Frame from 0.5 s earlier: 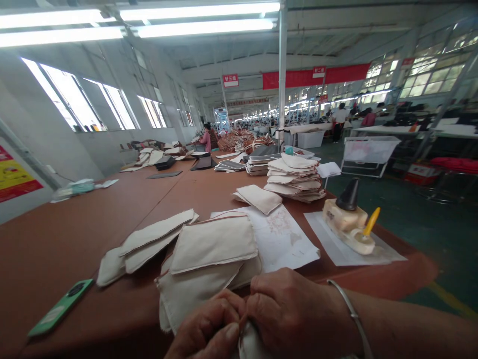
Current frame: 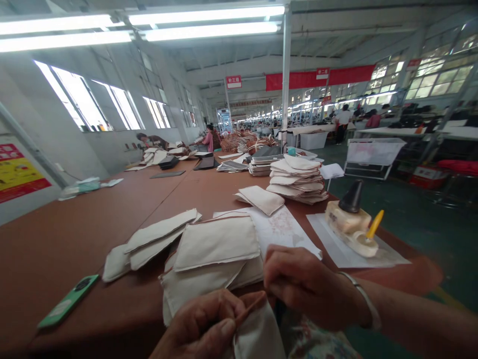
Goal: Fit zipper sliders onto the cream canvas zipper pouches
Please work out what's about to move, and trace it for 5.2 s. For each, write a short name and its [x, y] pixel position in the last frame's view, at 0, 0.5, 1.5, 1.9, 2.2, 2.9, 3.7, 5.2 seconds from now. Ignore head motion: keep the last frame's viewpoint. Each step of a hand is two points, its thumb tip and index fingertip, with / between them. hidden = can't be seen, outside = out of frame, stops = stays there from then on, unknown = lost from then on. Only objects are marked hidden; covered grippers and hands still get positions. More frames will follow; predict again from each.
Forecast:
cream canvas zipper pouch: [255, 331] [264, 330] [282, 341] [287, 342] [298, 344] [297, 337] [309, 335] outside
right hand: [273, 286]/[271, 297] [264, 318]/[266, 315] [282, 306]/[281, 308] [286, 309]/[286, 309] [287, 318]/[288, 315] [301, 284]/[286, 296] [299, 304]/[289, 297] [296, 317]/[280, 313]

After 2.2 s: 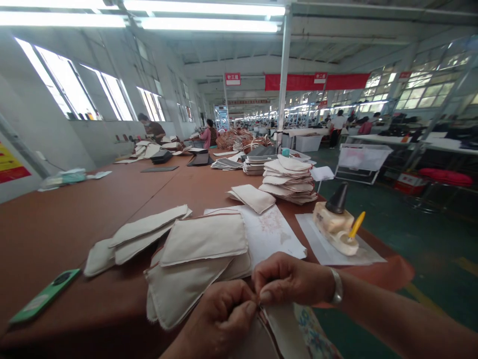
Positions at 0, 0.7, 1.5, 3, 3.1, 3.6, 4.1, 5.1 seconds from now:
cream canvas zipper pouch: [272, 333] [272, 327] [284, 326] [288, 355] [288, 356] [285, 351] [268, 329] [264, 333]
left hand: [265, 303]/[247, 325] [233, 275]/[254, 317] [263, 293]/[260, 293] [251, 306]/[257, 318] [251, 307]/[256, 318] [270, 297]/[264, 323] [254, 290]/[246, 306] [266, 297]/[267, 302]
right hand: [263, 309]/[266, 307] [279, 278]/[265, 289] [277, 297]/[269, 291] [275, 310]/[260, 306] [273, 309]/[260, 305] [270, 311]/[272, 313] [275, 285]/[278, 292] [272, 291]/[270, 295]

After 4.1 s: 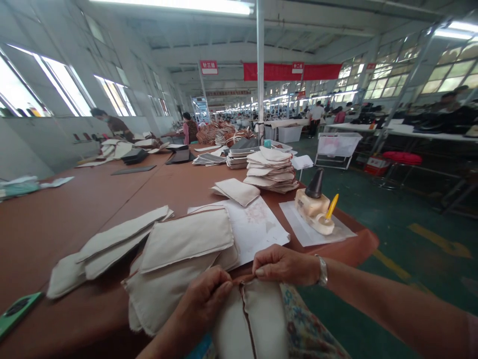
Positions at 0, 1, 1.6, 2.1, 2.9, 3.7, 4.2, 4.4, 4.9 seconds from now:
cream canvas zipper pouch: [250, 319] [245, 324] [246, 320] [247, 323] [259, 317] [211, 344] [193, 348] [204, 316] [220, 270]
left hand: [235, 284]/[229, 300] [246, 289]/[248, 293] [246, 291]/[243, 306] [228, 277]/[234, 304] [238, 339]/[234, 353] outside/[191, 338] [208, 342]/[196, 334] [197, 326]/[200, 321] [215, 267]/[215, 274]
right hand: [255, 276]/[260, 281] [252, 283]/[251, 286] [258, 272]/[255, 278] [248, 286]/[261, 291] [259, 263]/[252, 251] [234, 318]/[229, 303] [214, 310]/[212, 323] unknown

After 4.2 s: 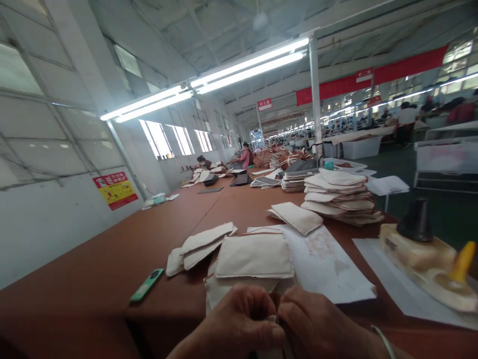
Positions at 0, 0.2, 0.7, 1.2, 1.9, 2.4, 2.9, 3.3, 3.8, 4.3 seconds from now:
cream canvas zipper pouch: [274, 344] [280, 323] [289, 291] [271, 317] [253, 352] outside outside outside outside outside
left hand: [289, 342]/[275, 333] [278, 324]/[276, 326] [285, 282]/[284, 290] [273, 299]/[270, 307] [250, 336]/[250, 345] [241, 354]/outside outside [245, 341]/outside outside [264, 355]/outside

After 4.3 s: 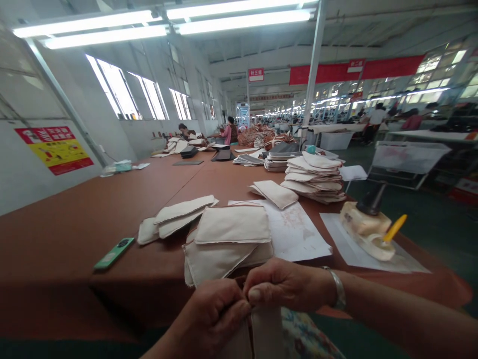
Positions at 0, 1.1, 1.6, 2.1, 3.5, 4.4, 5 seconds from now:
cream canvas zipper pouch: [258, 333] [252, 330] [225, 292] hidden [285, 187] stops
cream canvas zipper pouch: [233, 224] [233, 224] [233, 224] [233, 224] [256, 320] [219, 326] [226, 348]
left hand: [249, 304]/[232, 327] [247, 288]/[237, 325] unknown
right hand: [252, 307]/[259, 314] [254, 309]/[266, 304] [221, 312]/[218, 292] unknown

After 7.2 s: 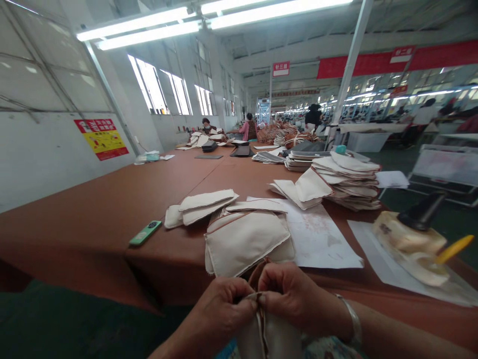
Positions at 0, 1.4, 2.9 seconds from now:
cream canvas zipper pouch: [265, 329] [287, 345] [299, 350]
left hand: [257, 302]/[254, 320] [276, 316]/[264, 331] [292, 310]/[281, 323]
right hand: [260, 302]/[263, 303] [283, 328]/[287, 328] [294, 317]/[300, 314]

